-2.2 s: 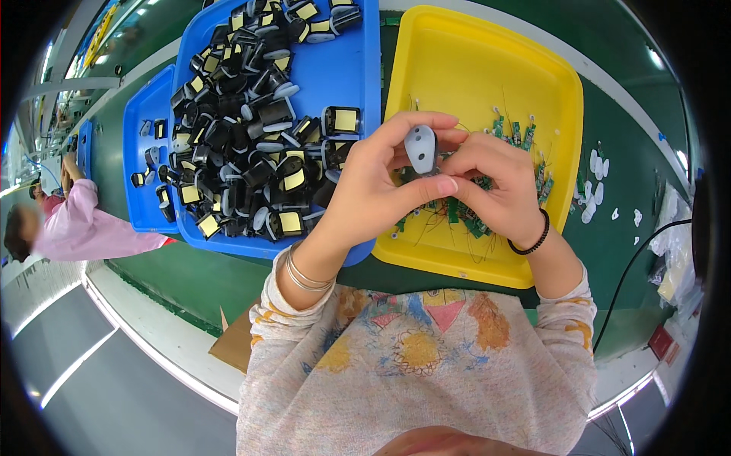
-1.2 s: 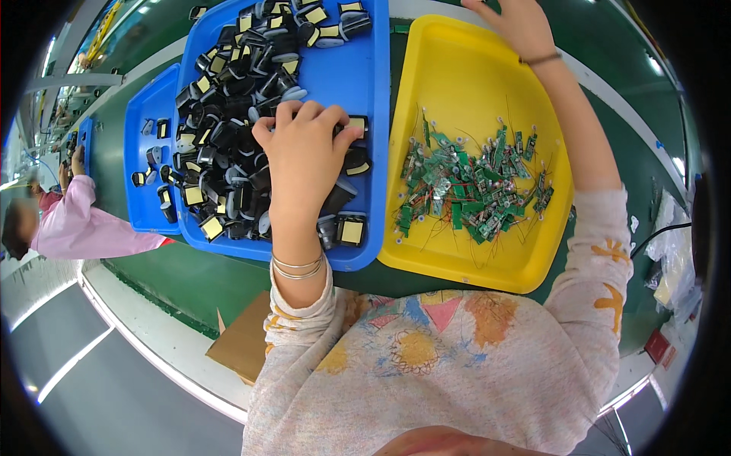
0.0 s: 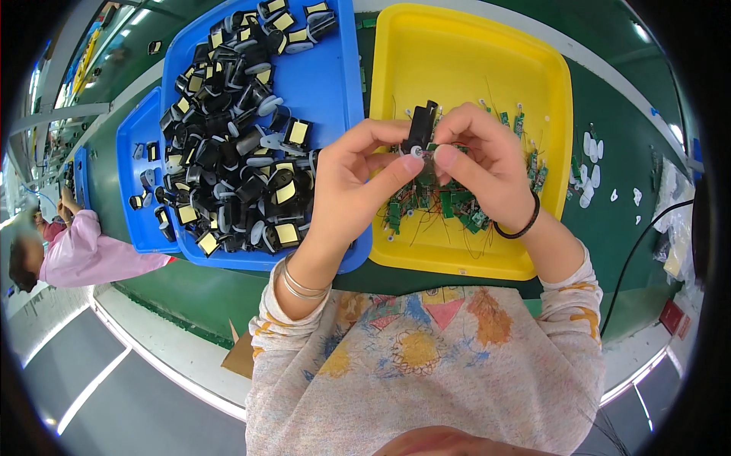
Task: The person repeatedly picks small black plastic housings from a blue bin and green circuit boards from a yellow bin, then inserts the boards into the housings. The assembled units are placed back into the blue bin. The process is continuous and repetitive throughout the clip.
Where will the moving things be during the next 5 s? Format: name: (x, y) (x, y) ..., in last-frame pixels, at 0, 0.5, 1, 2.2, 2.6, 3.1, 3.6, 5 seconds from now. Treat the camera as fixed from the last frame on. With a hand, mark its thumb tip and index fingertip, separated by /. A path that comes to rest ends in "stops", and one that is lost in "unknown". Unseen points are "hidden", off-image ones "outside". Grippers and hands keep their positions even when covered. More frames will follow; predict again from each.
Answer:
black plastic housing with gray cap: (420, 129) (415, 125) (416, 140) (405, 138) (411, 131) (407, 138) (396, 148) hidden
green circuit board with wires: (448, 150) (462, 165) (441, 171) (425, 146) (423, 151) (420, 160) hidden hidden
left hand: (417, 163)/(414, 133) (419, 166)/(406, 135) (405, 165)/(404, 144) (419, 163)/(391, 117) (419, 168)/(404, 114) (410, 172)/(397, 117) (426, 180)/(415, 121) (306, 118)/(331, 139)
right hand: (438, 154)/(436, 144) (436, 159)/(447, 152) (424, 172)/(433, 163) (436, 158)/(435, 149) (428, 168)/(436, 161) (427, 178)/(434, 165) (421, 178)/(424, 167) (436, 119)/(444, 108)

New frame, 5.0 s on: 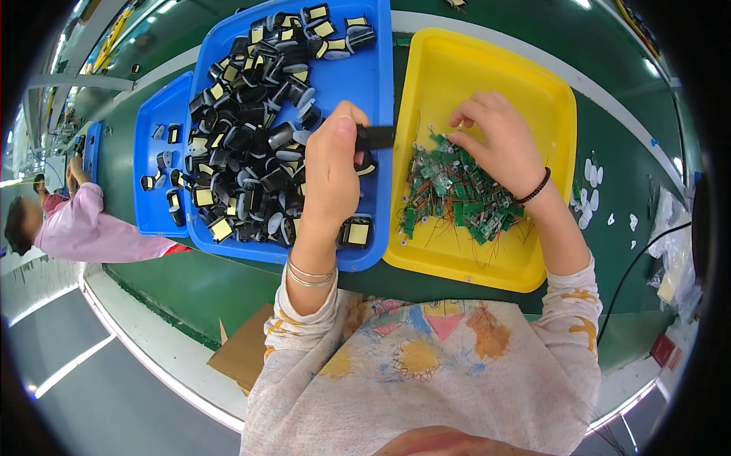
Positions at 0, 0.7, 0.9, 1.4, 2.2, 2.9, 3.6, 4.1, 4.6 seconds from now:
black plastic housing with gray cap: (373, 137) (438, 134) (442, 134) (438, 130) (436, 127) (446, 133) (424, 141) stops
green circuit board with wires: hidden (459, 147) (457, 152) (464, 146) (462, 165) (446, 172) (429, 168) (428, 175) (446, 163)
left hand: (347, 115)/(363, 140) (434, 165)/(427, 138) (441, 171)/(434, 144) (436, 164)/(428, 136) (430, 161)/(426, 135) (425, 158)/(430, 142) (437, 180)/(404, 169) (434, 185)/(407, 175) (427, 161)/(408, 119)
right hand: (455, 136)/(463, 126) (470, 143)/(458, 148) (466, 149)/(447, 140) (463, 157)/(455, 144) (451, 166)/(456, 153) (443, 179)/(447, 164) (445, 171)/(445, 154) (449, 176)/(449, 164) (452, 177)/(450, 164)

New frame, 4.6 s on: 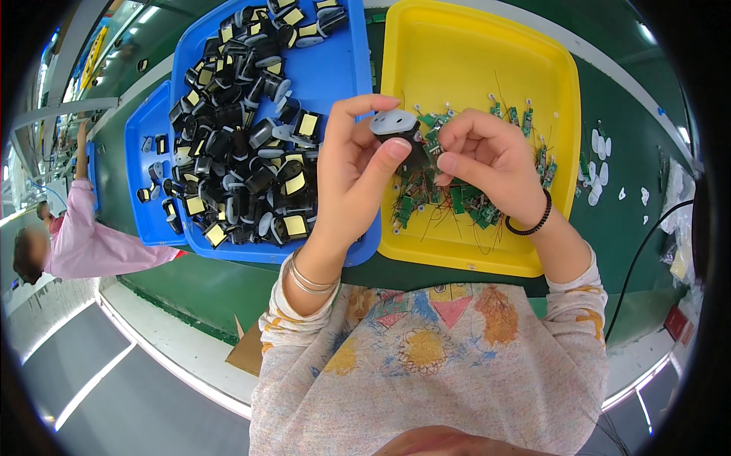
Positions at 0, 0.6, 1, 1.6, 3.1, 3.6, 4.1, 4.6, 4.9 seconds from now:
black plastic housing with gray cap: (399, 133) (416, 134) (419, 136) (413, 131) outside outside hidden hidden hidden
black plastic housing with gray cap: hidden hidden hidden hidden (343, 103) (346, 104) (357, 103) (391, 108) (425, 129)
green circuit board with wires: hidden hidden hidden hidden hidden hidden hidden (467, 105) (464, 133)
left hand: (410, 147)/(385, 102) (427, 155)/(412, 109) (431, 156)/(412, 104) (405, 156)/(413, 106) (368, 122)/(335, 70) (373, 123)/(336, 74) (380, 128)/(350, 92) (403, 136)/(387, 109) (426, 153)/(418, 124)
right hand: (441, 162)/(439, 147) (444, 151)/(441, 133) (441, 154)/(436, 150) (436, 161)/(443, 152) (436, 117)/(461, 106) (453, 104)/(452, 95) (443, 85)/(435, 76) (457, 121)/(443, 113) (462, 137)/(445, 115)

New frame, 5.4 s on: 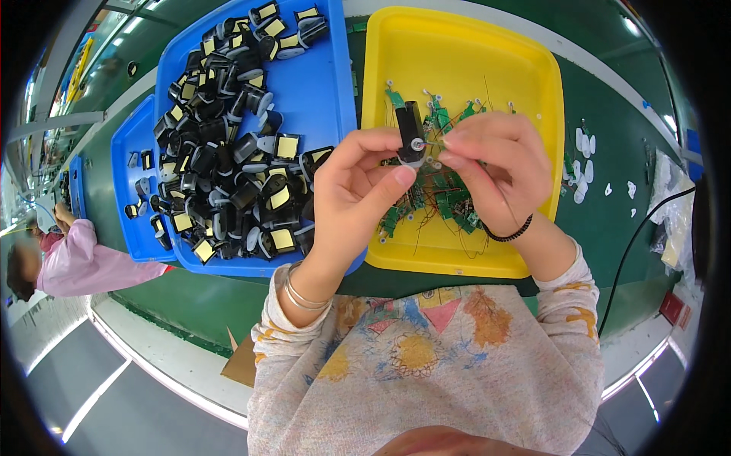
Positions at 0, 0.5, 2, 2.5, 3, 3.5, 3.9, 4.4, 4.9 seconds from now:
black plastic housing with gray cap: (410, 133) (396, 132) (391, 142) (399, 146) (404, 149) (396, 142) (399, 146) (398, 144) outside
green circuit board with wires: (448, 150) (426, 163) (413, 163) (423, 158) (423, 160) (412, 168) (413, 169) (415, 163) hidden
left hand: (409, 171)/(402, 140) (396, 166)/(388, 140) (402, 170)/(375, 129) (413, 170)/(385, 122) (416, 176)/(392, 129) (405, 176)/(398, 129) (397, 174)/(398, 131) (399, 167)/(394, 128) (287, 128)/(274, 120)
right hand: (444, 156)/(448, 146) (430, 166)/(430, 159) (423, 170)/(423, 155) (433, 163)/(431, 148) (430, 166)/(430, 167) (418, 178)/(430, 171) (423, 179)/(430, 170) (423, 177)/(426, 168) outside

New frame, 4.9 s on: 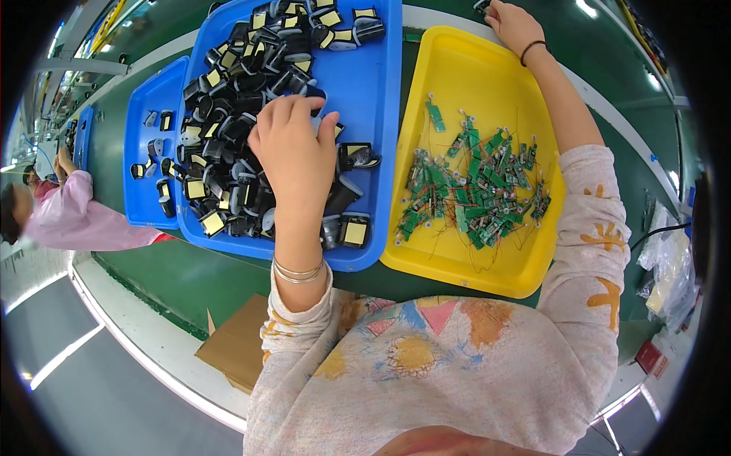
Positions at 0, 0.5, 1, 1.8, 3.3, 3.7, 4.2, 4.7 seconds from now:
black plastic housing with gray cap: hidden (363, 99) (419, 125) (424, 133) (431, 140) (427, 146) (402, 141) (424, 148)
green circuit board with wires: (435, 115) (433, 105) (458, 156) (458, 155) (453, 166) (447, 172) (440, 161) (453, 161)
left hand: (328, 116)/(318, 105) (363, 122)/(322, 77) (413, 152)/(394, 106) (426, 174)/(417, 141) (415, 162)/(424, 145) (415, 163)/(424, 150) (408, 152)/(386, 115) (430, 169)/(411, 128)
right hand: (486, 17)/(491, 18) (440, 111)/(443, 98) (454, 144)/(445, 140) (455, 157)/(461, 152) (444, 173)/(449, 160) (436, 180)/(443, 164) (439, 177)/(443, 163) (450, 167)/(451, 157)

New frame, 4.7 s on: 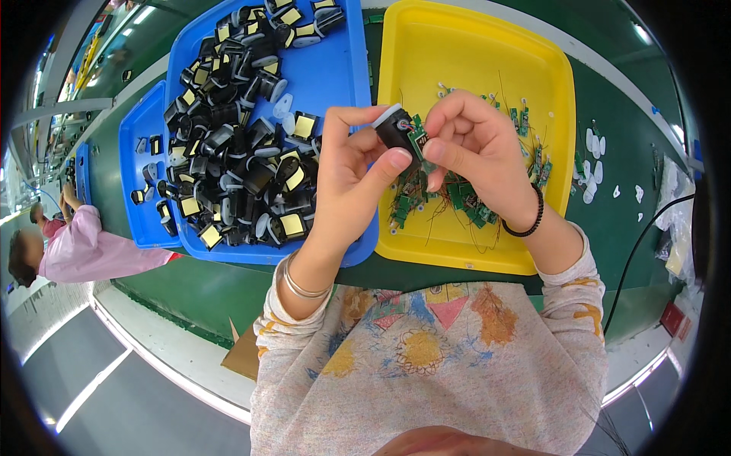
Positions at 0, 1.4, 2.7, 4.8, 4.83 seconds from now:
green circuit board with wires: (418, 139) (408, 150) hidden hidden hidden
left hand: (405, 151)/(380, 111) (391, 161)/(390, 112) (296, 149)/(292, 145) (426, 147)/(415, 117) (427, 148)/(414, 118)
right hand: (425, 145)/(426, 134) (416, 165)/(427, 158) outside (455, 135)/(457, 115) (453, 137)/(457, 118)

